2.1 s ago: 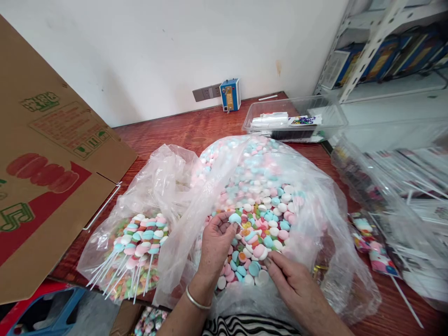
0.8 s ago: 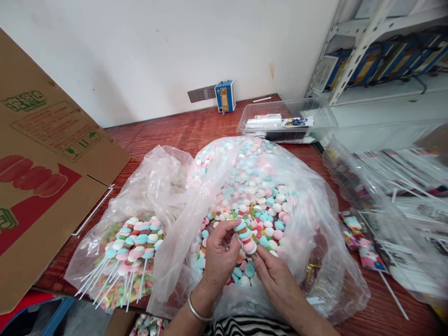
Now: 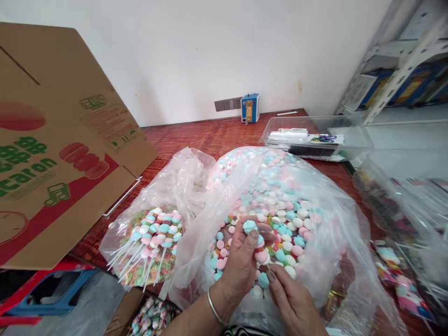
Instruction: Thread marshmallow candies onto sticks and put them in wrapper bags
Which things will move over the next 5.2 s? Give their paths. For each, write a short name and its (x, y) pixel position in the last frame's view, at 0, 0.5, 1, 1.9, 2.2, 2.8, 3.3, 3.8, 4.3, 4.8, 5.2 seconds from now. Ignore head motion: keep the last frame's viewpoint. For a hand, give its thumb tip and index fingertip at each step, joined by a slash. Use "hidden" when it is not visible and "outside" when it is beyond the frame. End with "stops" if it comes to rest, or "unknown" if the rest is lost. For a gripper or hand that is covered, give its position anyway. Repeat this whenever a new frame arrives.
candy skewer with blue top: (258, 247) (146, 220) (153, 225) stops
blue marshmallow candy: (250, 227) (147, 209) (160, 214) (160, 214) (160, 214) (160, 214) (160, 214) (160, 214) hidden hidden hidden
white lollipop stick: hidden hidden hidden (319, 316) (274, 289) (282, 310) (318, 286) (305, 280) (306, 277) (307, 255) (291, 247)
left hand: (259, 229)/(258, 222) (159, 214)/(151, 206) (225, 270)/(228, 252) outside (272, 288)/(277, 278) (284, 309)/(291, 305) (254, 254)/(262, 258) (263, 234)/(262, 235) (277, 221)/(279, 219) (284, 221)/(278, 215) (283, 229)/(278, 223)
right hand: (268, 275)/(259, 275) (366, 317)/(353, 302) (305, 323)/(304, 328) outside/(341, 320) (317, 325)/(298, 305) (297, 325)/(280, 320) (321, 292)/(310, 287) (306, 284)/(297, 285) (310, 281)/(299, 284) (318, 277)/(306, 256) (304, 269)/(288, 248)

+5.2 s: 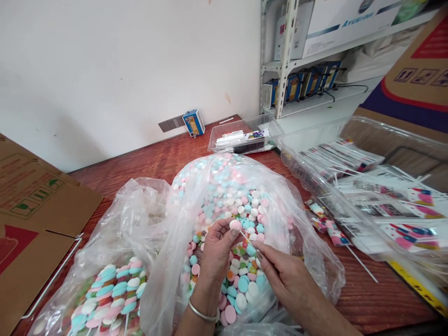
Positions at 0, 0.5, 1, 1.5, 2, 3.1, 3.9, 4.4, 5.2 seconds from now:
white lollipop stick: (249, 241) (254, 246) (253, 260) (265, 249) (259, 249) (255, 246) (253, 252) (252, 260) (251, 261)
pink and white marshmallow candy: (235, 226) (245, 235) (243, 248) (262, 245) (257, 247) (252, 243) (255, 254) (252, 260) (251, 261)
orange gummy candy: hidden hidden hidden hidden hidden (238, 226) (238, 233) (237, 240) (241, 242)
left hand: (237, 227)/(235, 223) (248, 239)/(247, 232) (241, 257)/(245, 248) (229, 235)/(235, 226) (231, 221)/(235, 224) (238, 224)/(237, 226) (240, 233)/(239, 234) (235, 237)/(235, 237) (240, 242)/(242, 242)
right hand: (262, 256)/(247, 244) (263, 256)/(251, 253) (255, 267)/(252, 272) (265, 251)/(263, 262) (261, 253)/(266, 268) (258, 250)/(262, 263) (258, 260)/(263, 277) (257, 265)/(262, 282) (254, 269)/(260, 286)

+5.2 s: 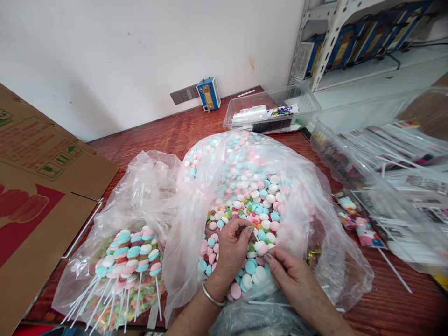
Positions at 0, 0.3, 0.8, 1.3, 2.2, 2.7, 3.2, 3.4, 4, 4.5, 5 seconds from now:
white lollipop stick: (261, 247) (262, 247) (260, 240) (252, 243) (257, 245) (255, 251) (253, 254) (248, 250) (250, 250) (251, 251) (264, 246)
pink and white marshmallow candy: (261, 247) (262, 247) (260, 240) (252, 243) (257, 245) (255, 251) (253, 254) (248, 250) (250, 250) (251, 251) (264, 246)
green gummy candy: hidden hidden hidden hidden hidden hidden hidden (222, 225) (234, 231) hidden hidden
left hand: (251, 227)/(253, 227) (252, 231)/(256, 230) (216, 211)/(221, 212) (236, 220)/(234, 217) (240, 229)/(241, 226) (212, 221)/(214, 226) unknown
right hand: (265, 255)/(268, 271) (265, 253)/(265, 267) (265, 247)/(267, 261) (257, 249)/(259, 265) (259, 252)/(264, 268) (259, 255)/(263, 271) (257, 259)/(264, 275) (254, 257)/(261, 274) (253, 256)/(260, 273) (254, 256)/(264, 274) (268, 253)/(274, 271)

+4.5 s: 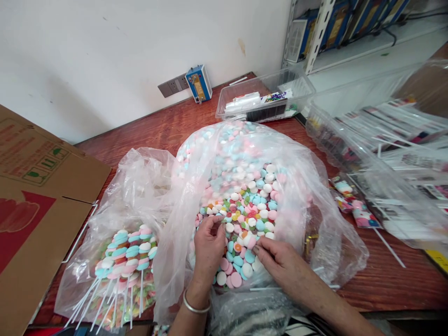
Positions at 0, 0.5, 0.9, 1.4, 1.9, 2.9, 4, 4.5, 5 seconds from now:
white lollipop stick: (250, 241) (263, 236) (264, 264) (270, 276) (249, 267) (252, 245) (267, 231) (272, 231) (272, 232)
pink and white marshmallow candy: (250, 241) (263, 236) (264, 264) (270, 276) (251, 268) (255, 248) (268, 232) (272, 232) (273, 233)
orange gummy candy: hidden hidden hidden hidden (244, 260) (250, 242) (263, 224) stops
white marshmallow candy: hidden hidden hidden hidden hidden hidden (247, 185) (256, 190) (250, 202)
left hand: (224, 224)/(227, 219) (220, 219)/(226, 216) (237, 299)/(241, 304) (224, 251)/(230, 248) (231, 254)/(231, 244) (251, 244)/(246, 233) (247, 185)/(250, 184) (259, 193)/(255, 190) (256, 207)/(251, 197)
right hand: (254, 246)/(263, 262) (267, 242)/(274, 258) (270, 273)/(272, 287) (278, 286)/(277, 298) (260, 277)/(266, 295) (253, 255)/(249, 263) (274, 239)/(269, 252) (278, 237)/(276, 254) (278, 243)/(282, 261)

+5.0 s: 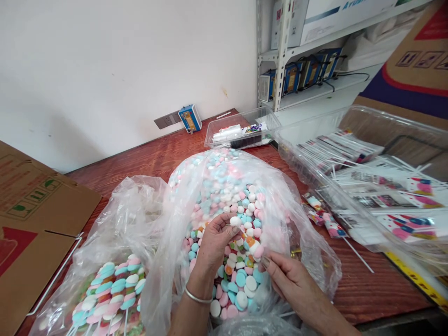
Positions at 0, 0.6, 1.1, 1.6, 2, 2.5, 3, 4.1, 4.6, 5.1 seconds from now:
white lollipop stick: (256, 249) (256, 249) (257, 246) (255, 250) (256, 252) (256, 249) (255, 247) (250, 253) (246, 266) (240, 279)
pink and white marshmallow candy: (257, 250) (256, 250) (258, 247) (256, 251) (257, 254) (257, 250) (257, 249) (254, 257) (249, 269) (245, 281)
orange gummy candy: (251, 242) (252, 241) (253, 238) (250, 243) (251, 246) (252, 242) (252, 240) (248, 252) (242, 263) (238, 277)
white marshmallow candy: (235, 221) (239, 225) (244, 224) (239, 226) (233, 223) (238, 225) (240, 227) (241, 246) (235, 258) (230, 273)
left hand: (240, 225)/(236, 216) (243, 231)/(241, 221) (246, 233)/(244, 222) (242, 230)/(241, 220) (237, 225)/(234, 220) (241, 228)/(238, 221) (243, 230)/(241, 222) (204, 262)/(209, 256) (225, 276)/(231, 271) (218, 269)/(218, 269)
right hand: (261, 259)/(267, 279) (261, 256)/(261, 275) (259, 254)/(261, 271) (259, 256)/(262, 275) (262, 258)/(263, 277) (263, 255)/(261, 271) (261, 253)/(260, 269) (257, 266)/(263, 280) (254, 278)/(257, 291) (253, 288)/(256, 303)

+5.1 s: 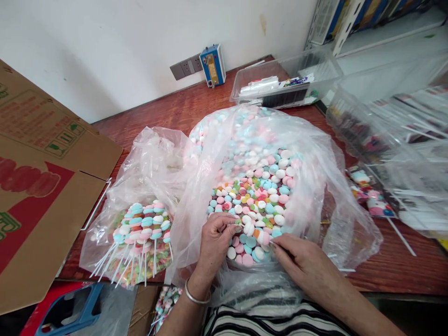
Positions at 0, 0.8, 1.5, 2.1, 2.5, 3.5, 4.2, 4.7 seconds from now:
white lollipop stick: (259, 235) (276, 217) (261, 233) (261, 234) (262, 232) (259, 232) (263, 223) (293, 210)
pink and white marshmallow candy: (263, 238) (279, 221) (265, 235) (265, 237) (267, 235) (263, 236) (266, 228) (297, 215)
orange gummy candy: (256, 233) (273, 214) (258, 231) (257, 233) (260, 231) (257, 231) (262, 224) (293, 209)
white marshmallow candy: (249, 229) (267, 206) (249, 226) (250, 227) (251, 227) (251, 226) (257, 217) (289, 202)
small yellowish gummy candy: hidden hidden (238, 218) (243, 222) (240, 217) (246, 220) (253, 212) (285, 196)
left hand: (239, 224)/(239, 224) (236, 219)/(240, 218) (238, 219)/(239, 216) (244, 225)/(245, 220) (243, 221)/(241, 214) (244, 216)/(255, 214) (242, 204)/(253, 198) (250, 174)/(257, 169)
right hand: (273, 245)/(272, 256) (284, 231)/(281, 241) (277, 242)/(272, 251) (276, 243)/(273, 253) (279, 242)/(276, 254) (275, 247)/(275, 262) (269, 233)/(267, 247) (298, 224)/(287, 223)

